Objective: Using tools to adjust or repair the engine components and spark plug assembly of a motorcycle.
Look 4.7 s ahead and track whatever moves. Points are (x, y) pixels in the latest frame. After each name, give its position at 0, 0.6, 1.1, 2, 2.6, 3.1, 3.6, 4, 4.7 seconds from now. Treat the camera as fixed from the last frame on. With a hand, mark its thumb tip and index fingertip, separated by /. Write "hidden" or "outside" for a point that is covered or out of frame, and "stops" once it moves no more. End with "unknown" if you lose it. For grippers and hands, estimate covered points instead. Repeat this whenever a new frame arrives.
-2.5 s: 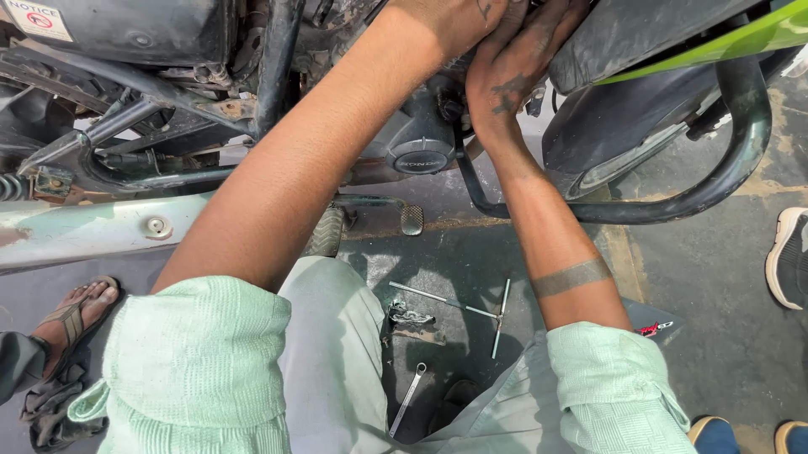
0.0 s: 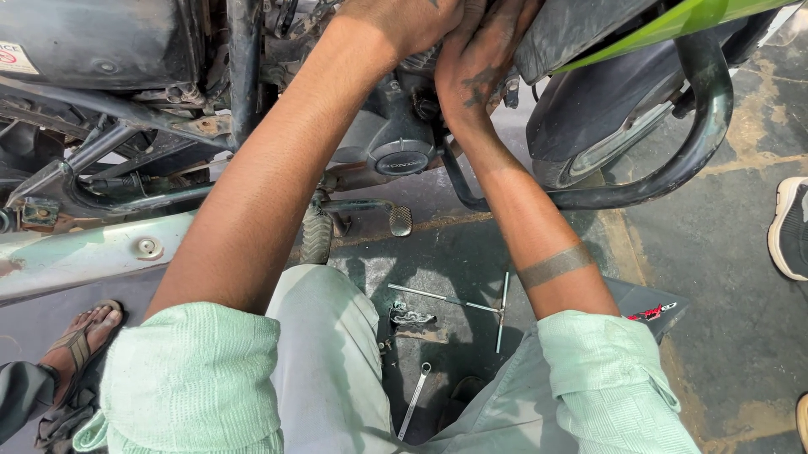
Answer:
black spark plug cap: hidden hidden (458, 48) (437, 67) (433, 64) (427, 67) (433, 78) (417, 78) (413, 93)
right hand: (476, 0)/outside (459, 20)/outside (438, 55)/(449, 30) (424, 89)/(438, 48) (455, 58)/(426, 80) (447, 61)/(423, 88) (422, 95)/(458, 83) (433, 73)/(405, 85) (411, 78)/(408, 67)

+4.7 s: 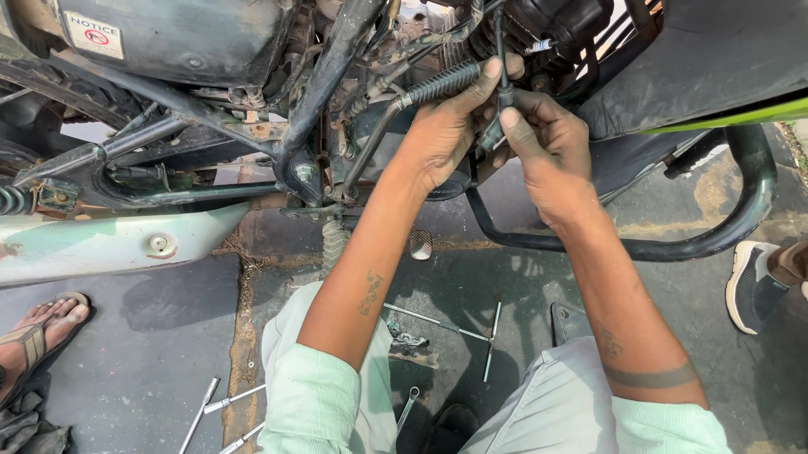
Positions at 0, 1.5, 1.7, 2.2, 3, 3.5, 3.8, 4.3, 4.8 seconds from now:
black spark plug cap: (497, 126) (499, 120) (498, 120) (499, 118) (489, 126) (502, 100) (510, 85) (506, 107) (503, 128)
black ignition cable: (500, 48) (497, 47) (496, 49) (496, 46) (496, 45) (499, 30) (504, 21) (502, 28) (502, 30)
left hand: (493, 72)/(513, 74) (489, 73)/(508, 72) (489, 74)/(508, 72) (489, 75)/(510, 73) (487, 70)/(507, 66) (493, 69)/(514, 64) (498, 70)/(522, 60) (493, 66)/(515, 64) (492, 68)/(515, 68)
right hand: (503, 114)/(495, 101) (506, 100)/(492, 93) (499, 104)/(494, 96) (503, 105)/(490, 98) (493, 105)/(497, 95) (493, 107)/(501, 92) (504, 96)/(493, 91) (498, 102)/(489, 84) (495, 106)/(502, 93)

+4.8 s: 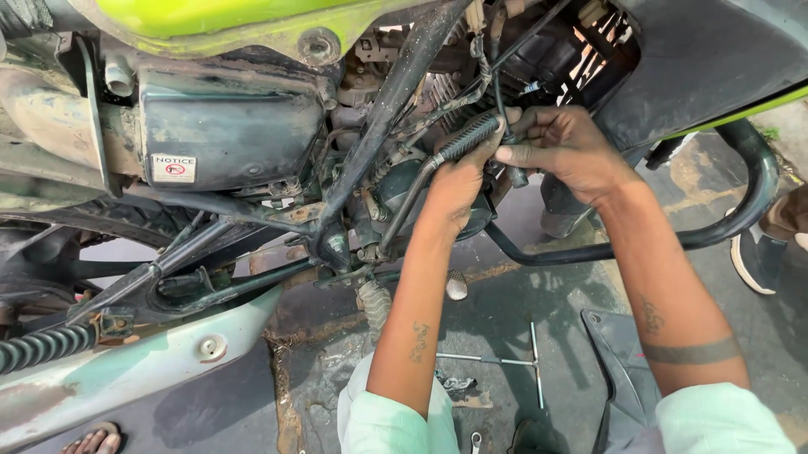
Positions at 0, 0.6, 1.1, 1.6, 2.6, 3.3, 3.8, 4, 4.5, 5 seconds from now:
black spark plug cap: (515, 169) (499, 163) (516, 159) (500, 162) (492, 155) (495, 159) stops
black ignition cable: (499, 93) (495, 108) (501, 125) (486, 118) stops
left hand: (499, 125)/(513, 119) (487, 131)/(499, 113) (503, 122)/(506, 118) (497, 134)/(503, 124) (499, 143)/(500, 130) (502, 143)/(505, 135) stops
right hand: (505, 153)/(505, 140) (514, 156)/(495, 148) (510, 167)/(520, 152) (496, 172)/(494, 154) (483, 170)/(478, 156) (479, 168)/(497, 160) (477, 170)/(488, 160) (483, 172)/(483, 162) stops

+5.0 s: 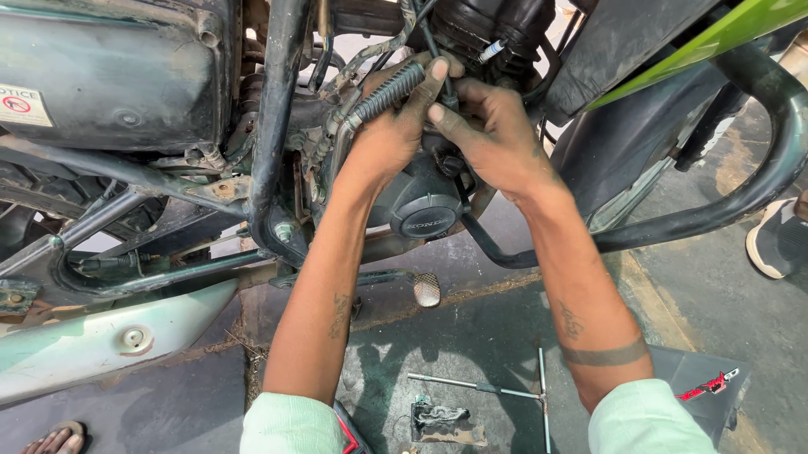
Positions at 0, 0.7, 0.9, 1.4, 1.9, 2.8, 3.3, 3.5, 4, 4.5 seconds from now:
black spark plug cap: (452, 107) (453, 114) (454, 130) (450, 117) (436, 171) (492, 109) (435, 150) (447, 138) (432, 163) (440, 147)
left hand: (445, 71)/(457, 69) (440, 72)/(455, 72) (434, 70)/(455, 75) (440, 78)/(460, 74) (437, 76)/(455, 75) (430, 77)/(450, 69) (424, 82)/(443, 70) (426, 84)/(440, 68) (430, 82)/(443, 74) (437, 84)/(442, 69)
right hand: (430, 116)/(431, 103) (436, 116)/(428, 112) (451, 116)/(435, 110) (448, 109)/(441, 97) (426, 191)/(442, 163) (480, 118)/(510, 83) (430, 165)/(437, 139) (429, 151)/(439, 137) (426, 182)/(430, 156) (423, 164)/(430, 135)

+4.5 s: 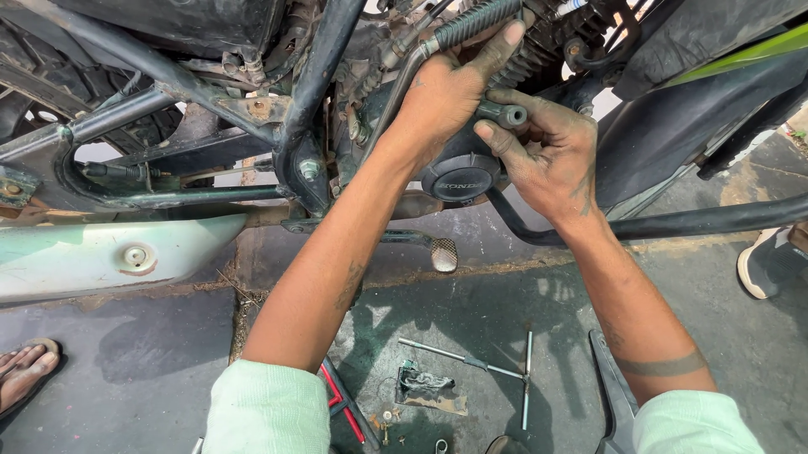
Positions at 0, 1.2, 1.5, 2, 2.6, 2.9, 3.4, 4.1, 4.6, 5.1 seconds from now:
black spark plug cap: (501, 115) (522, 70) (521, 85) (513, 79) (538, 68) (551, 58) (564, 70) (546, 80) (555, 66) (553, 69)
black ignition cable: hidden outside outside outside outside (541, 6) (555, 22) (552, 23) (553, 24) (547, 20)
left hand: (516, 44)/(514, 33) (523, 30)/(524, 42) (530, 30)/(520, 69) (521, 32)/(519, 45) (524, 31)/(534, 57) (533, 13)/(530, 48) (550, 7)/outside (555, 11)/(559, 22) (552, 14)/(557, 21) (543, 22)/(548, 20)
right hand: (480, 129)/(491, 100) (507, 78)/(529, 50) (552, 55)/(521, 71) (509, 92)/(536, 56) (530, 83)/(500, 81) (555, 73)/(549, 60) (542, 84)/(596, 57) (524, 99)/(562, 69) (580, 79)/(519, 98) (527, 86)/(574, 64)

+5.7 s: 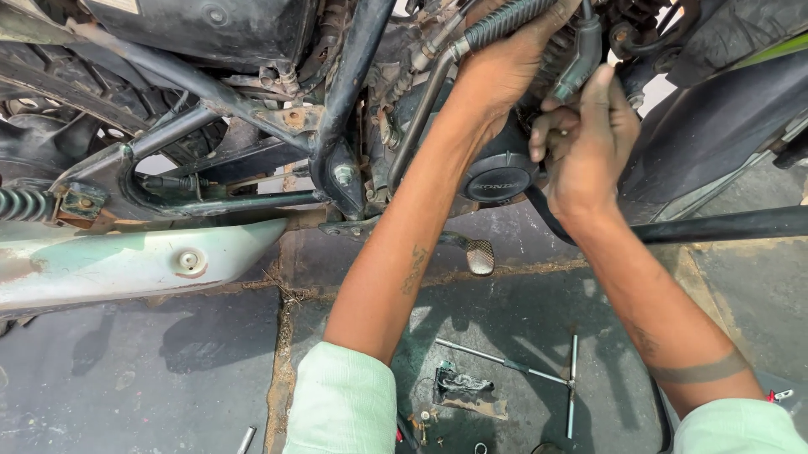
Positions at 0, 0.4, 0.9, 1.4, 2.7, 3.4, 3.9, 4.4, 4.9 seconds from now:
black spark plug cap: (581, 61) (566, 61) hidden hidden hidden hidden hidden hidden (573, 39)
black ignition cable: (587, 9) hidden hidden hidden hidden hidden hidden hidden outside
left hand: (577, 1)/(573, 14) (556, 16)/(561, 24) (539, 55)/(546, 74) (509, 90)/(516, 102) (538, 33)/(548, 56) unknown
right hand: (607, 70)/(570, 79) (551, 84)/(589, 48) (586, 53)/(575, 67) (565, 62)/(559, 77) (631, 50)/(572, 67) unknown

